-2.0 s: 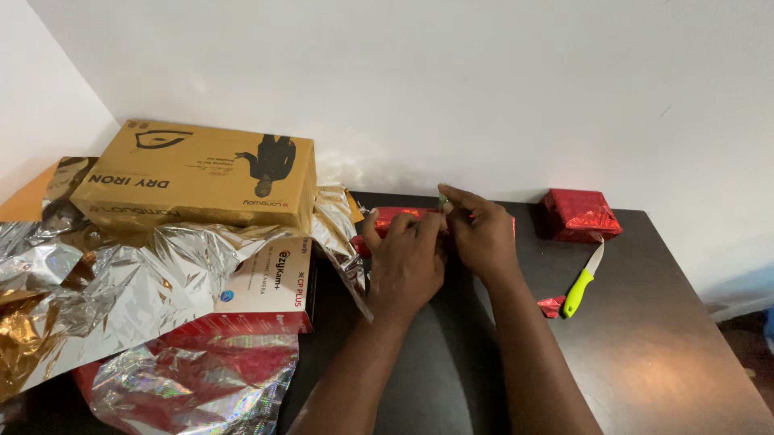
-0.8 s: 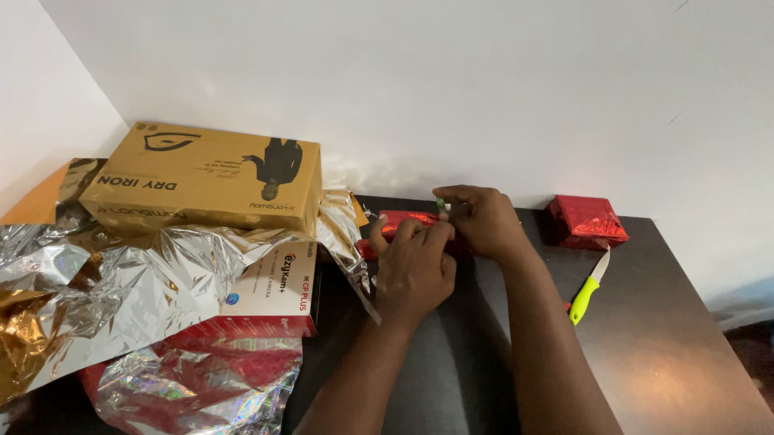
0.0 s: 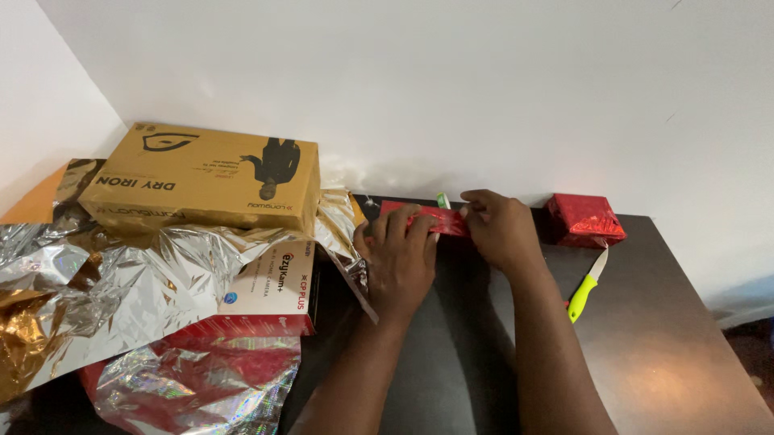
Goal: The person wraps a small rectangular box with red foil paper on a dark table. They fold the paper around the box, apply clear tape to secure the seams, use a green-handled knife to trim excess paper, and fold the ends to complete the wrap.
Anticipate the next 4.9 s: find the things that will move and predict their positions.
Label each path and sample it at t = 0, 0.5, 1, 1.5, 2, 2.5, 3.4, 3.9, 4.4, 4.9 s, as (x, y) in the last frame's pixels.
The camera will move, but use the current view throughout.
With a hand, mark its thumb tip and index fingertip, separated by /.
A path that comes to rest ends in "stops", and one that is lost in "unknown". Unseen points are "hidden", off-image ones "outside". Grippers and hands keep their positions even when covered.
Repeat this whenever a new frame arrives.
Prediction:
small roll of clear tape: (443, 201) (443, 201) (443, 201) (443, 201) (443, 201) (438, 201) (441, 219) (440, 218) stops
green-handled knife: (588, 284) (588, 284) (588, 284) (588, 284) (588, 284) (588, 284) (588, 284) (588, 284) (588, 284) (605, 250)
left hand: (436, 237)/(431, 222) (441, 248)/(444, 230) (418, 239)/(420, 222) (425, 237)/(429, 228) (430, 247)/(427, 240) (436, 236)/(416, 203) (425, 236)/(423, 224) (428, 234)/(425, 221) (440, 237)/(428, 212) (439, 230)/(425, 217)
right hand: (463, 208)/(465, 194) (460, 218)/(461, 207) (437, 245)/(453, 209) (437, 245)/(451, 212) (441, 247)/(451, 211) (450, 257)/(454, 211) (442, 240)/(454, 205) (493, 210)/(500, 216) (505, 217)/(511, 226) (577, 261)/(595, 244)

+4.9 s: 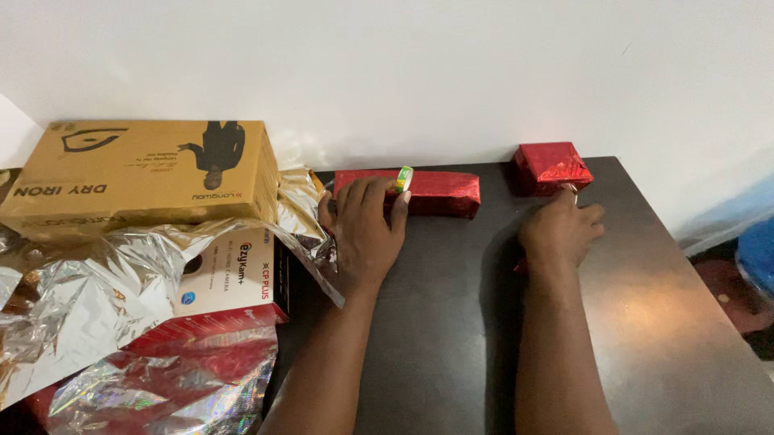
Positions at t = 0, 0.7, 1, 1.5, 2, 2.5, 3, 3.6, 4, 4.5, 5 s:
green-handled knife: (571, 197) (519, 224) (494, 207) (484, 190) (480, 176) (538, 148) (523, 161) (514, 163) (504, 161) (495, 161) (485, 168)
left hand: (407, 197)/(391, 185) (408, 194)/(391, 190) (399, 187)/(388, 189) (376, 185)/(376, 176) (373, 189)/(382, 188) (375, 185)/(380, 184) (371, 184)/(369, 179) (391, 181)/(391, 168) (391, 186)/(386, 179) (421, 200)/(405, 154) (399, 201)/(400, 167)
right hand: (546, 211)/(562, 192) (512, 214)/(541, 188) (495, 192)/(514, 169) (483, 169)/(480, 160) (502, 168)/(473, 140) (506, 150)/(480, 139) (491, 152)/(474, 161) (476, 160)/(463, 163) (464, 162)/(452, 163) (454, 165)/(444, 167) (445, 172)/(438, 174)

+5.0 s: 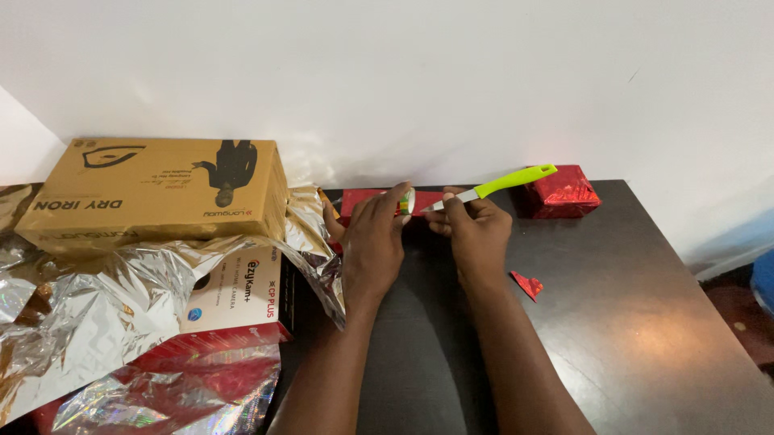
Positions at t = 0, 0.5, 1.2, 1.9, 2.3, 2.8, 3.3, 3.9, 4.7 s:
green-handled knife: (487, 190) (477, 196) (469, 216) (452, 241) (451, 244) (480, 224) (436, 236) (433, 236) (430, 241)
right hand: (449, 193)/(442, 193) (440, 198)/(433, 208) (434, 208)/(428, 215) (430, 217)/(422, 216) (430, 218)/(423, 221) (452, 197)/(457, 191) (412, 218)/(426, 207) (412, 226)/(423, 213) (411, 229)/(429, 220)

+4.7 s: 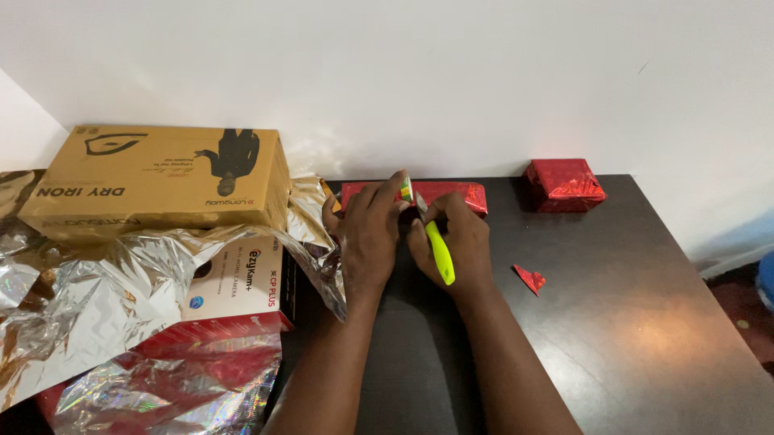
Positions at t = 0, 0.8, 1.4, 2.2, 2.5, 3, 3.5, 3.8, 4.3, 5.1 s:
right hand: (416, 222)/(434, 213) (400, 228)/(430, 219) (400, 227)/(429, 226) (410, 231)/(426, 222) (410, 227)/(425, 222) (422, 223)/(439, 230) (412, 217)/(429, 222) (416, 211)/(433, 217) (409, 217)/(427, 225) (412, 224)/(431, 222)

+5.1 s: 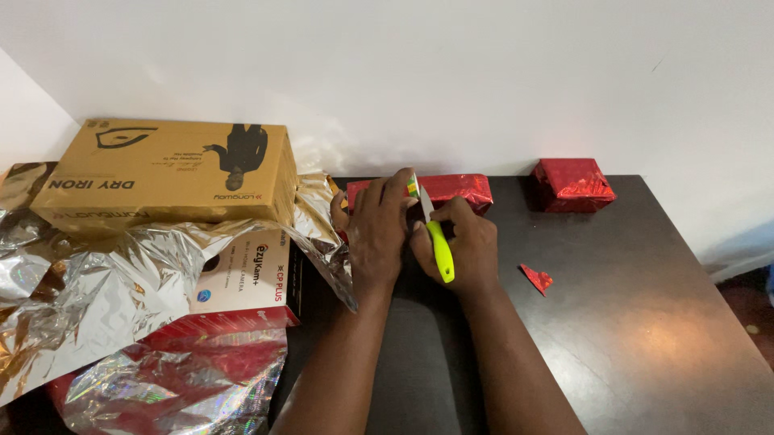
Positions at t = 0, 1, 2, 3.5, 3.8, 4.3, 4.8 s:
green-handled knife: (435, 232) (447, 213) (468, 215) (429, 231) (427, 232) (419, 226) (424, 225)
right hand: (418, 222)/(437, 220) (436, 207)/(446, 196) (453, 212)/(462, 202) (432, 231)/(430, 216) (430, 235)/(429, 211) (419, 227)/(420, 204) (426, 224)/(425, 205)

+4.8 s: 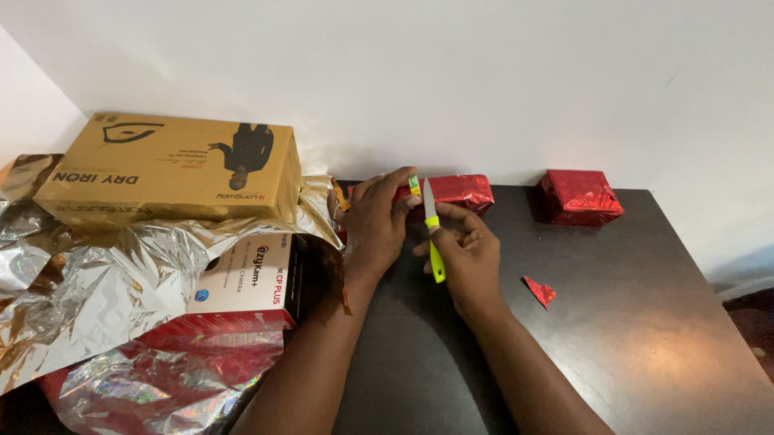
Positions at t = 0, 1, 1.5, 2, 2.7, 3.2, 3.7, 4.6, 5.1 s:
small roll of clear tape: (414, 185) (391, 172) (389, 171) (487, 247) (507, 244) hidden hidden (545, 267) (545, 267)
green-handled knife: (433, 230) (442, 212) (423, 218) (525, 214) (544, 227) (556, 244) stops
left hand: (419, 196)/(412, 170) (398, 183)/(383, 159) (396, 183)/(381, 161) (489, 265)/(491, 226) (515, 258)/(499, 228) (459, 214)/(445, 188) (417, 212)/(411, 201) (338, 184)/(335, 186) (380, 208)/(374, 205)
right hand: (434, 228)/(434, 209) (440, 224)/(443, 204) (427, 234)/(430, 214) (516, 213)/(528, 209) (538, 226)/(550, 220) (514, 202)/(519, 201) (479, 218)/(482, 210) (465, 223)/(466, 214) (446, 234)/(450, 205)

